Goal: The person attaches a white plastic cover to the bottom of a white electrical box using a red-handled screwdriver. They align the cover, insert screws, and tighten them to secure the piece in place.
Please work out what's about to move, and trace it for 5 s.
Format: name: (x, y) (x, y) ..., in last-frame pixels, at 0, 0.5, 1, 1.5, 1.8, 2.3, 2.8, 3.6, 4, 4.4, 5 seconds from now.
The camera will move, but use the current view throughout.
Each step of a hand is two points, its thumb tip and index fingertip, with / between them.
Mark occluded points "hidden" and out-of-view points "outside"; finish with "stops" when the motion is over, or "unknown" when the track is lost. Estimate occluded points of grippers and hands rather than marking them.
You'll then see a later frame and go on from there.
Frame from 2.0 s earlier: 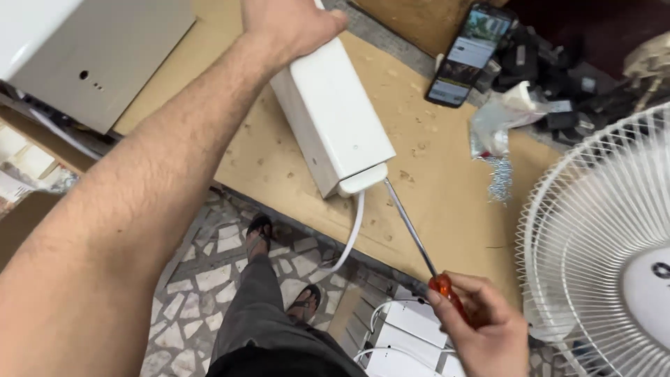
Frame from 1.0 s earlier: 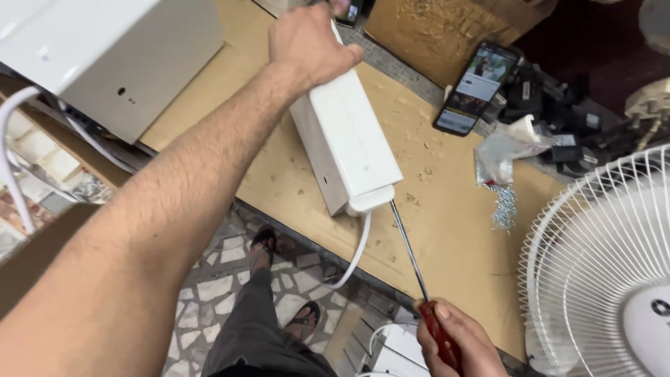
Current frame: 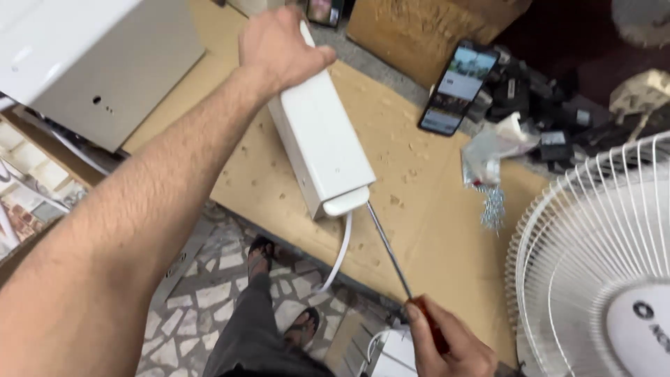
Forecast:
red-handled screwdriver: (408, 292) (408, 302) (406, 298) (405, 301) (407, 287) (447, 329) outside (452, 376) (396, 376) outside outside
white electrical box with cable: (319, 132) (325, 140) (324, 131) (327, 127) (316, 130) (302, 114) stops
small silver screw: hidden hidden hidden hidden hidden hidden hidden hidden (371, 271) (331, 296) (313, 355)
left hand: (326, 53)/(300, 23) (328, 59)/(308, 31) (328, 49)/(304, 31) (333, 48)/(308, 28) (327, 56)/(307, 31) (423, 146)/(439, 130) (488, 247)/(482, 241) (418, 265)/(423, 253) (354, 261)/(364, 259) (318, 291)/(330, 291) (302, 342)/(315, 350)
right hand: (416, 309)/(428, 299) (413, 327)/(428, 310) (407, 332)/(408, 321) (427, 312)/(409, 316) (417, 313)/(430, 303) (427, 353)/(429, 344) outside outside outside outside outside

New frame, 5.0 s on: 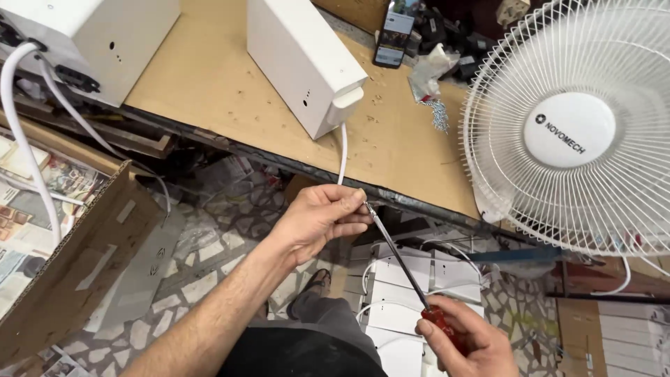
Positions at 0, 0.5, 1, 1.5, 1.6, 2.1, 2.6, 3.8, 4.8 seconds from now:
red-handled screwdriver: (416, 287) (434, 294) (404, 261) (407, 225) (414, 212) (383, 196) (376, 195) (381, 197) (407, 189)
white electrical box with cable: (301, 54) (301, 54) (301, 54) (301, 54) (301, 54) (285, 58) (288, 56) (285, 58) (289, 48)
white plastic cover: (343, 105) (343, 105) (343, 105) (343, 105) (343, 105) (332, 112) (333, 112) (336, 112) (334, 106)
small silver screw: (365, 202) (374, 224) (372, 184) (364, 163) (367, 148) (328, 137) (326, 135) hidden hidden
left hand: (356, 192)/(364, 201) (371, 214)/(371, 220) (367, 176)/(372, 181) (360, 156)/(366, 159) (347, 145)/(352, 148) (318, 112)/(317, 126) (321, 115)/(321, 126) (326, 116)/(330, 129) (339, 134)/(348, 134)
right hand: (424, 322)/(430, 302) (441, 330)/(454, 297) (404, 299)/(411, 272) (423, 246)/(424, 231) (427, 237)/(423, 224) (395, 214)/(390, 202) (387, 212)/(382, 202) (392, 212)/(386, 203) (418, 204)/(410, 195)

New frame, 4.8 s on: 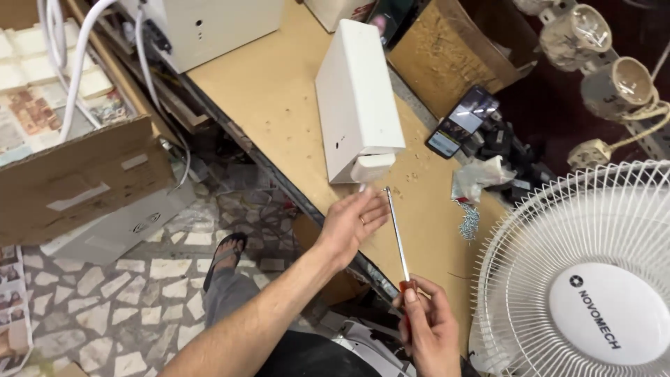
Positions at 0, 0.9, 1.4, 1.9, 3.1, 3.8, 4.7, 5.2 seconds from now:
red-handled screwdriver: (405, 272) (427, 279) (423, 275) (412, 273) (371, 262) (381, 272) (385, 252) (372, 266)
white electrical box with cable: (358, 101) (358, 101) (358, 101) (358, 101) (360, 100) (354, 93) (355, 95) (373, 95)
white plastic cover: (373, 168) (373, 168) (373, 168) (373, 168) (376, 167) (375, 165) (377, 166) (382, 187)
small silver screw: hidden (411, 191) (417, 185) (401, 184) hidden hidden (363, 182) (353, 192)
left hand: (367, 187)/(376, 191) (403, 182)/(413, 186) (407, 180)/(419, 186) (381, 191)/(398, 195) (364, 167)/(363, 180) (376, 166)/(364, 173) (378, 167)/(364, 174) (358, 65)/(345, 58)
right hand: (409, 294)/(406, 280) (427, 305)/(430, 288) (442, 304)/(421, 288) (429, 294)/(397, 288) (380, 278)/(363, 277) (390, 270)/(376, 267) (390, 269)/(380, 276) (373, 282)/(371, 284)

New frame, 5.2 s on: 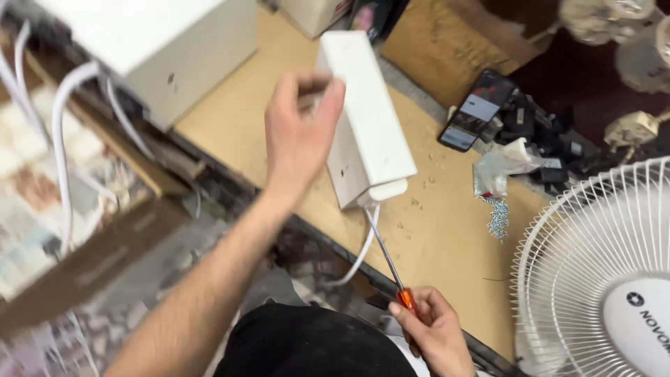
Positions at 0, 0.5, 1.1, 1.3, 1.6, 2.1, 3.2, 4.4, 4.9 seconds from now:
red-handled screwdriver: (399, 282) (389, 297) (405, 303) (385, 290) (402, 293) (388, 303) (366, 309) (400, 280) (396, 276)
white electrical box with cable: (364, 117) (371, 133) (369, 146) (377, 137) (375, 137) (378, 139) (373, 142) (352, 133) (348, 128)
small silver screw: (364, 206) (364, 217) (369, 228) (371, 223) (373, 215) (363, 225) (350, 233) (370, 211) hidden
left hand: (340, 90)/(324, 81) (385, 60)/(361, 50) (383, 66)/(356, 57) (391, 56)/(363, 50) (390, 56)/(366, 47) (391, 59)/(368, 51) (387, 62)/(371, 54) (352, 56)/(332, 46) (346, 45)/(329, 30)
right hand: (404, 300)/(402, 301) (390, 323)/(399, 317) (406, 324)/(412, 322) (401, 317)/(395, 319) (409, 307)/(417, 306) (388, 324)/(394, 318) (375, 327)/(375, 331) (413, 296)/(416, 288) (407, 293)/(411, 284)

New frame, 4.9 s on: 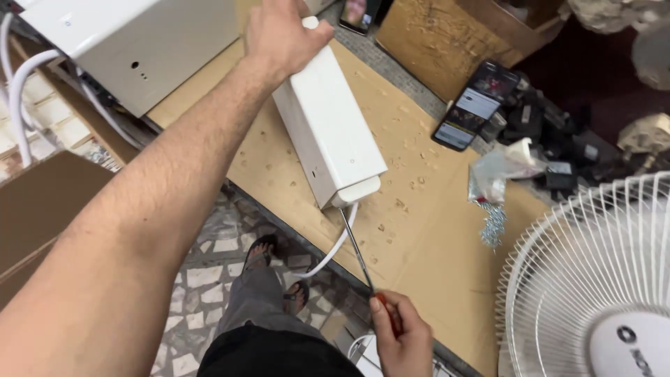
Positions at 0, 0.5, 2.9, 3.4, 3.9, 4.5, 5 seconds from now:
red-handled screwdriver: (370, 284) (370, 280) hidden hidden hidden (385, 293) (409, 310)
white electrical box with cable: (327, 119) (326, 119) (339, 116) (344, 114) (350, 124) (345, 126) (341, 121)
left hand: (323, 26)/(305, 10) (322, 20)/(301, 9) outside/(312, 11) (333, 0)/(318, 10) (343, 26)/(326, 28) (338, 20)/(326, 27) (337, 18)/(326, 25)

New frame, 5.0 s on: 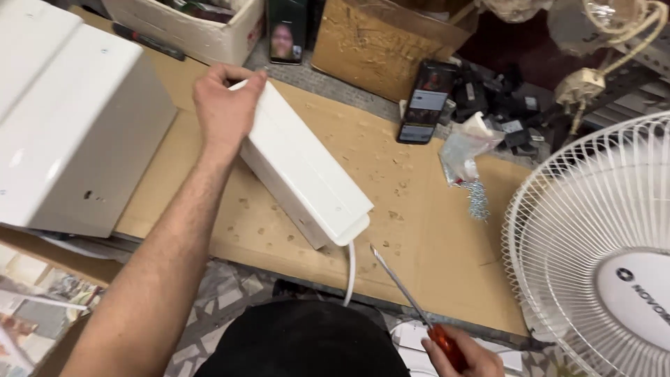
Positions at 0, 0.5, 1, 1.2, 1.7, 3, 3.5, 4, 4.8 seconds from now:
red-handled screwdriver: (423, 316) (421, 305) (427, 293) (434, 295) (433, 292) (424, 303) (424, 300) (431, 306) (431, 292)
right hand: (427, 344)/(439, 330) (425, 330)/(436, 312) (429, 318)/(441, 300) (439, 320)/(452, 302) (440, 317)/(448, 300) (444, 320)/(430, 322) (443, 321)/(436, 312) (441, 345)/(451, 313) (452, 308)/(446, 308)

